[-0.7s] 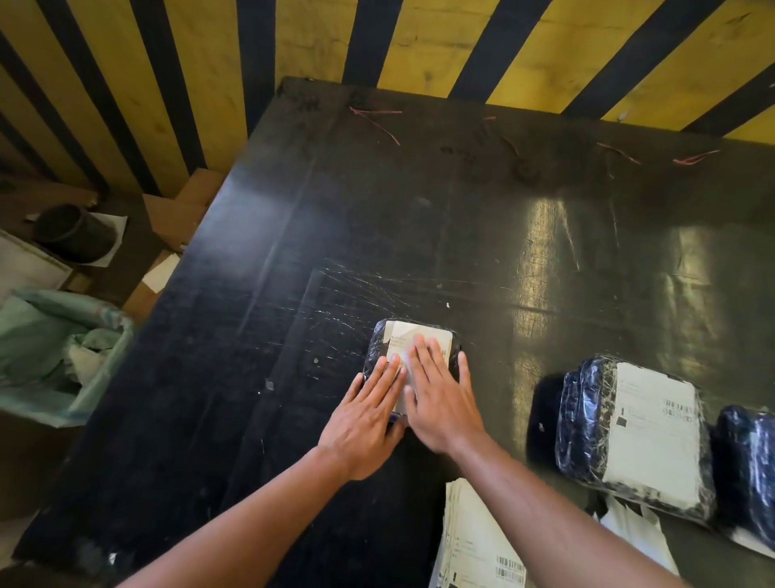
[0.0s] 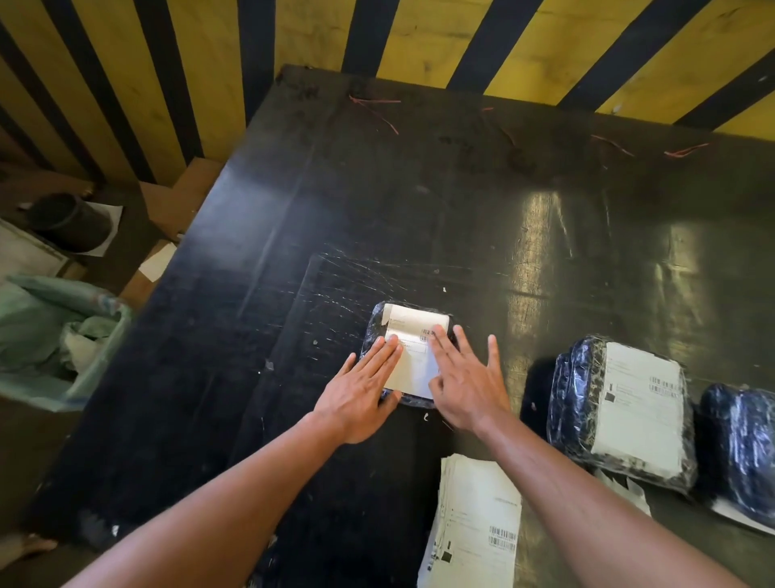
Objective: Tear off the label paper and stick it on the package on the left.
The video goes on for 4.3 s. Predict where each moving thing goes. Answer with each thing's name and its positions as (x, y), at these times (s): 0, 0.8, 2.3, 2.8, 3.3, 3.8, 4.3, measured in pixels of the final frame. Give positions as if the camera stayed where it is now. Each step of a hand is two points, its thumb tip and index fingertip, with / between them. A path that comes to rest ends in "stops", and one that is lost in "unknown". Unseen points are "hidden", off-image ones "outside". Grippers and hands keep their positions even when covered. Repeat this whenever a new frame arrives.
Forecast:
small black wrapped package with white label: (407, 354) (407, 354) (407, 354) (407, 354) (410, 354) (436, 358) (612, 389)
left hand: (400, 389)/(397, 341) (402, 408)/(399, 344) (410, 384)/(412, 336) (416, 342)/(412, 302) (382, 364)/(372, 348) (406, 372)/(399, 356) (586, 415)/(558, 375)
right hand: (434, 370)/(433, 330) (419, 448)/(417, 388) (421, 443)/(426, 375) (423, 440)/(426, 374) (429, 369)/(443, 370) (465, 376)/(480, 369) (673, 429)/(686, 412)

